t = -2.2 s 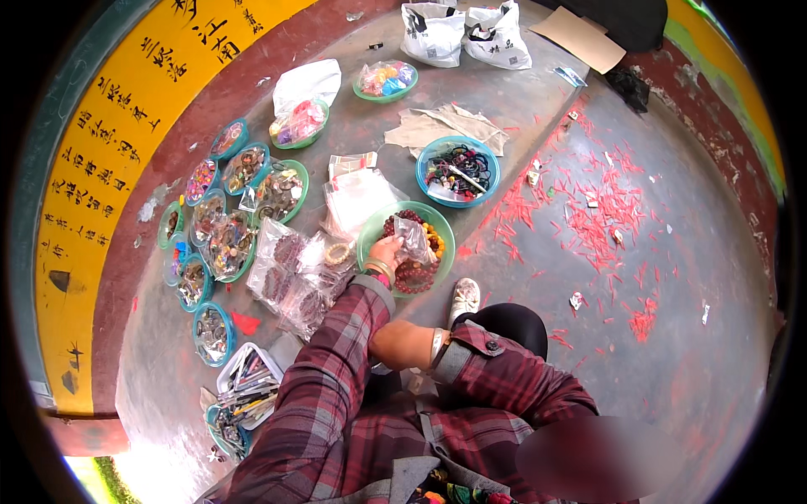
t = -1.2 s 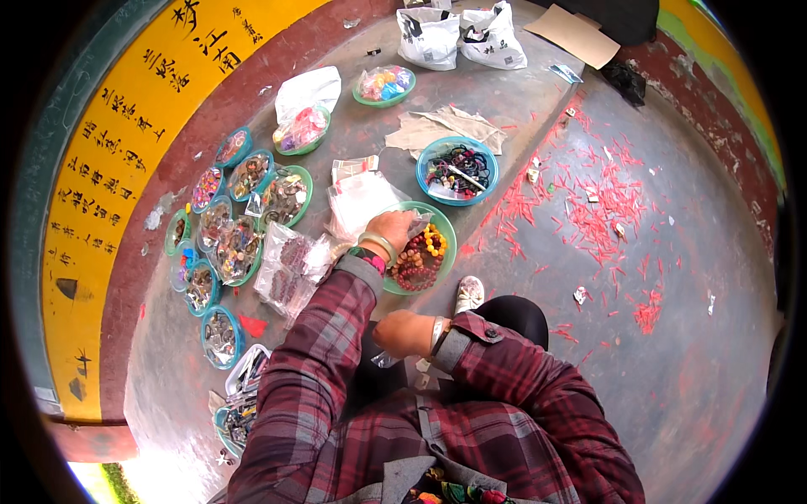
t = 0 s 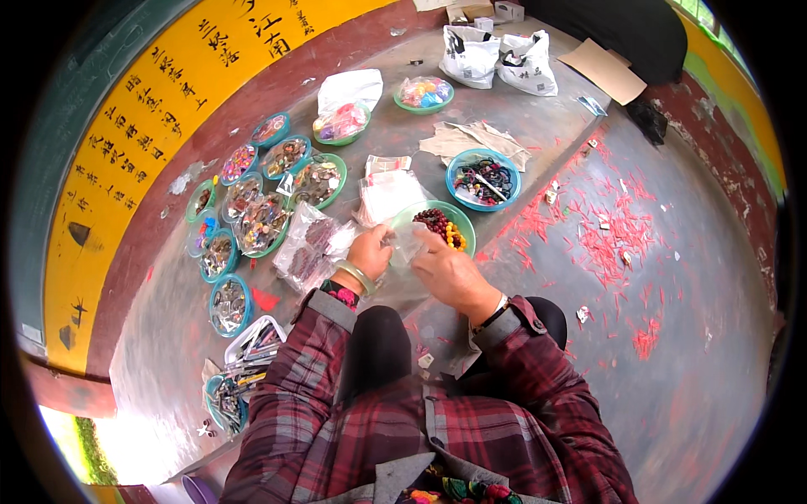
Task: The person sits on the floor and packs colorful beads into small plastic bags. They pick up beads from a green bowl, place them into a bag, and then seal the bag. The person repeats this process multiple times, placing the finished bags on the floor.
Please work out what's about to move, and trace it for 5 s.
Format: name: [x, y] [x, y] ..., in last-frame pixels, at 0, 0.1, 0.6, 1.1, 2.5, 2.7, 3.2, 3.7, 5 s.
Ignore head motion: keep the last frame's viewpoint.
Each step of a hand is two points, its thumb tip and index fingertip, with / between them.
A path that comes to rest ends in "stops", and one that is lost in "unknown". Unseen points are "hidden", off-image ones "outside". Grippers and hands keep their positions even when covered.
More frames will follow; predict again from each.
small clear zip bag: [406, 246] [406, 260] [389, 294] [385, 321] [385, 335] [392, 348] [400, 335] [414, 337] hidden
bunch of empty clear zip bags: [422, 296] [422, 303] [406, 321] [407, 354] [388, 342] [393, 354] [399, 346] [414, 345] [424, 332]
left hand: [391, 248]/[392, 233] [387, 260]/[393, 243] [367, 289]/[372, 279] [356, 317]/[366, 311] [363, 316]/[374, 322] [377, 329]/[386, 332] [398, 340]/[402, 331] [400, 339]/[400, 333] [345, 292]/[344, 285]
right hand: [421, 270]/[423, 271] [424, 263]/[426, 264] [411, 282]/[409, 278] [411, 330]/[412, 325] [399, 343]/[401, 338] [406, 334]/[406, 330] [407, 333]/[400, 315] [421, 308]/[418, 301] [432, 293]/[436, 292]

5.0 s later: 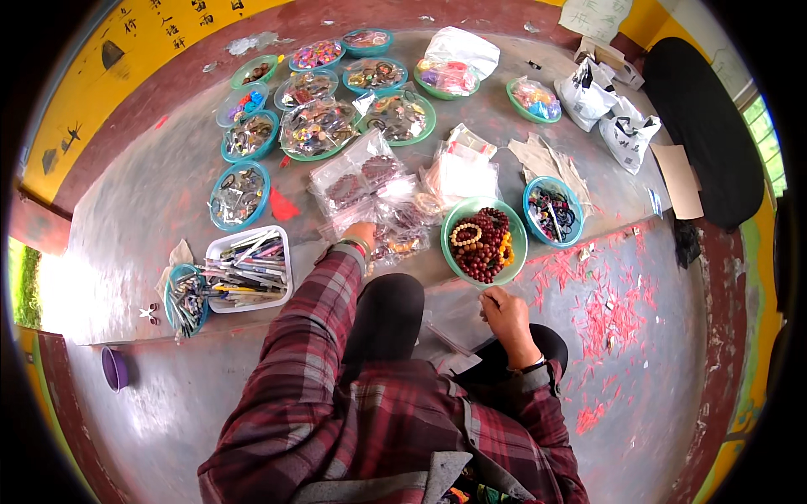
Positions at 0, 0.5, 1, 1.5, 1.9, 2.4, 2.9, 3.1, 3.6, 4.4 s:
bunch of empty clear zip bags: [456, 330] [459, 328] [461, 332] [461, 337] [470, 318] [462, 329] [461, 327] [459, 332] [448, 331] [455, 317]
small clear zip bag: [357, 219] [411, 198] [502, 239] [497, 233] [481, 250] [448, 291] [431, 271] [454, 278] [451, 323] [457, 311]
left hand: [372, 241]/[373, 233] [408, 209]/[410, 201] [506, 217]/[506, 216] [497, 212]/[497, 210] [485, 239]/[490, 233] [435, 277]/[444, 267] [412, 245]/[418, 248] [432, 264]/[436, 266] [455, 277]/[461, 286] [449, 298]/[457, 293]
right hand: [484, 298]/[485, 299] [472, 303]/[474, 303] [467, 305]/[470, 305] [468, 308]/[471, 309] [483, 300]/[484, 300] [480, 303]/[479, 303] [486, 303]/[485, 302] [462, 322]/[461, 316] [464, 313]/[462, 307] [479, 299]/[485, 281]

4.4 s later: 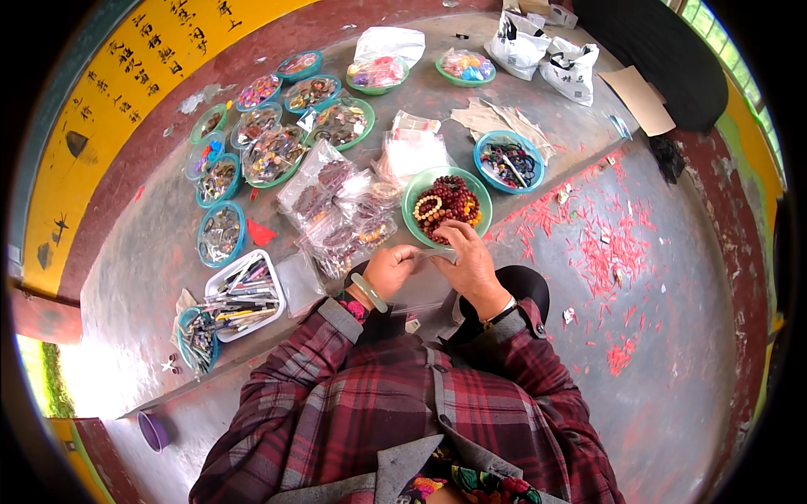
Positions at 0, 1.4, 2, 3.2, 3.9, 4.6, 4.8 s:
small clear zip bag: hidden [326, 232] [325, 227] [439, 204] [436, 187] [429, 246] [421, 266]
left hand: [416, 264]/[423, 258] [338, 251]/[340, 240] [333, 236]/[335, 226] [428, 184]/[432, 185] [437, 166]/[439, 164] [413, 244]/[423, 236] [405, 249]/[412, 242]
right hand: [439, 255]/[438, 236] [450, 255]/[444, 247] [443, 258]/[436, 251] [432, 268]/[429, 263] [433, 269]/[430, 265] [449, 257]/[449, 255] [445, 261]/[444, 258]

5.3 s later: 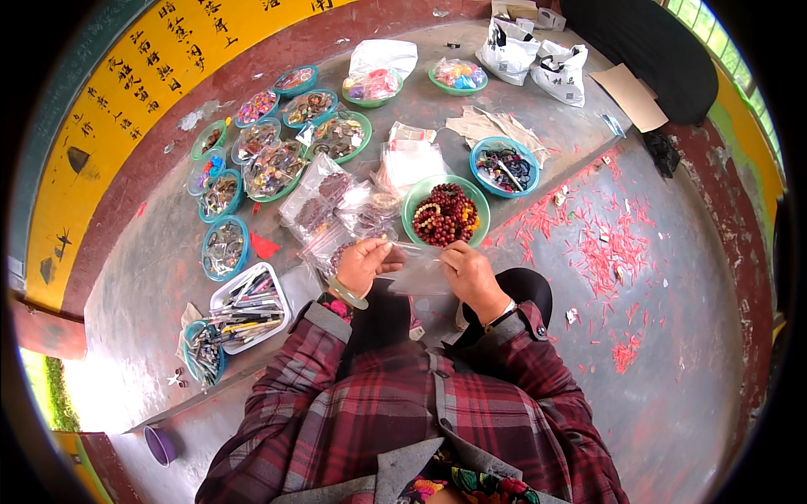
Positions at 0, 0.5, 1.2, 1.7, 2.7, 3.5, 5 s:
bunch of empty clear zip bags: [421, 276] [415, 297] [425, 281] [419, 286] [317, 287] stops
small clear zip bag: [417, 268] [415, 290] [424, 275] [415, 284] hidden hidden hidden
left hand: [382, 245]/[393, 246] [410, 260]/[418, 257] [414, 276]/[424, 267] [401, 288]/[400, 284] [312, 306]/[314, 309] [305, 315]/[303, 317] [282, 322]/[286, 316]
right hand: [445, 263]/[442, 258] [430, 278]/[427, 268] [435, 273]/[433, 247] [443, 270]/[434, 262] [420, 280]/[417, 271] [416, 297]/[415, 291] [418, 306]/[420, 303]

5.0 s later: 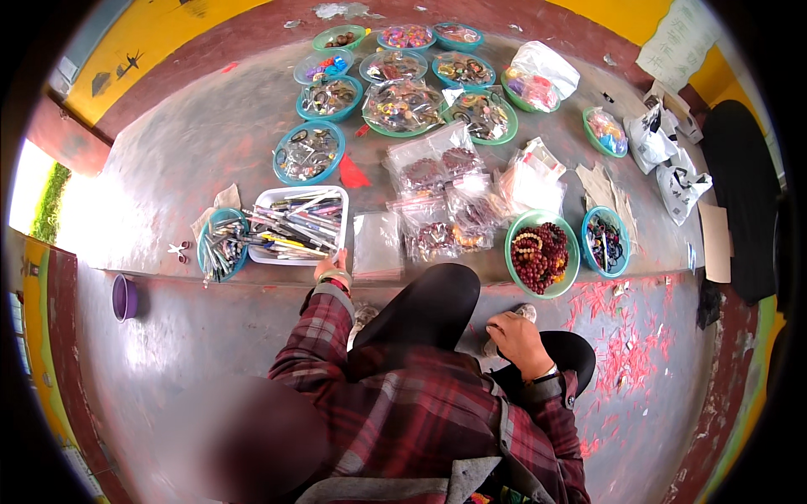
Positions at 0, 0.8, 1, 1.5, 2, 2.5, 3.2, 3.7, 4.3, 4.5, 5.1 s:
small clear zip bag: hidden hidden hidden hidden hidden [431, 232] [431, 232] [459, 212] [541, 240] [540, 237] [546, 242]
left hand: [326, 255]/[333, 251] [366, 262]/[357, 265] [367, 264]/[359, 265] [362, 262]/[353, 265] [361, 269]/[347, 256] [383, 264]/[373, 244] [430, 236]/[427, 229] [460, 197]/[462, 198] [551, 220]/[546, 216] [552, 223]/[549, 220] [561, 230]/[561, 228]

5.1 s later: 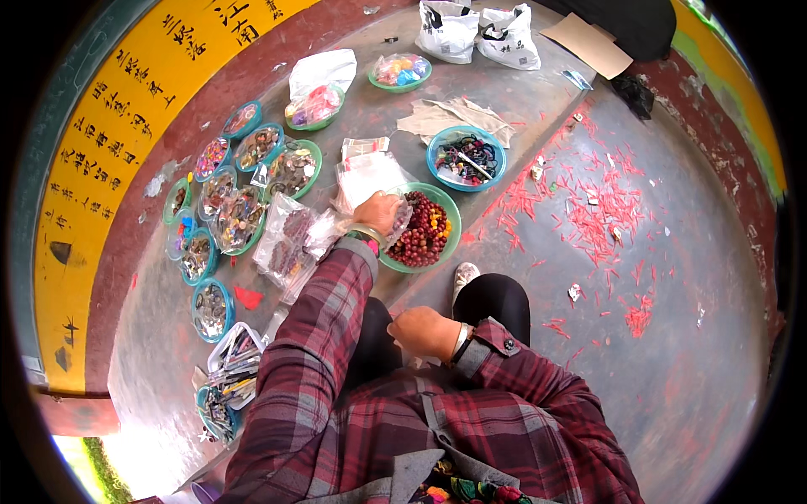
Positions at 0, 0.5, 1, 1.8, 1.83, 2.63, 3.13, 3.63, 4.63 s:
small clear zip bag: [398, 220] [394, 218] [394, 224] [386, 261] [386, 271] [378, 299] [373, 301] [347, 290] [394, 302]
small clear zip bag: hidden hidden hidden hidden hidden [392, 288] [394, 275] [375, 257] [394, 297]
left hand: [396, 202]/[397, 199] [392, 192]/[390, 193] [391, 188]/[388, 187] [379, 248]/[381, 242] [380, 257]/[382, 251] [360, 291]/[365, 291] [339, 281]/[354, 283] [302, 280]/[317, 278] [376, 305]/[375, 300]
right hand: [402, 338]/[404, 338] [402, 344]/[407, 338] [402, 343]/[406, 336] [416, 258]/[423, 232] [412, 262]/[418, 237] [405, 274]/[410, 272] [415, 261]/[418, 261] [405, 274]/[401, 273] [408, 291]/[400, 261]

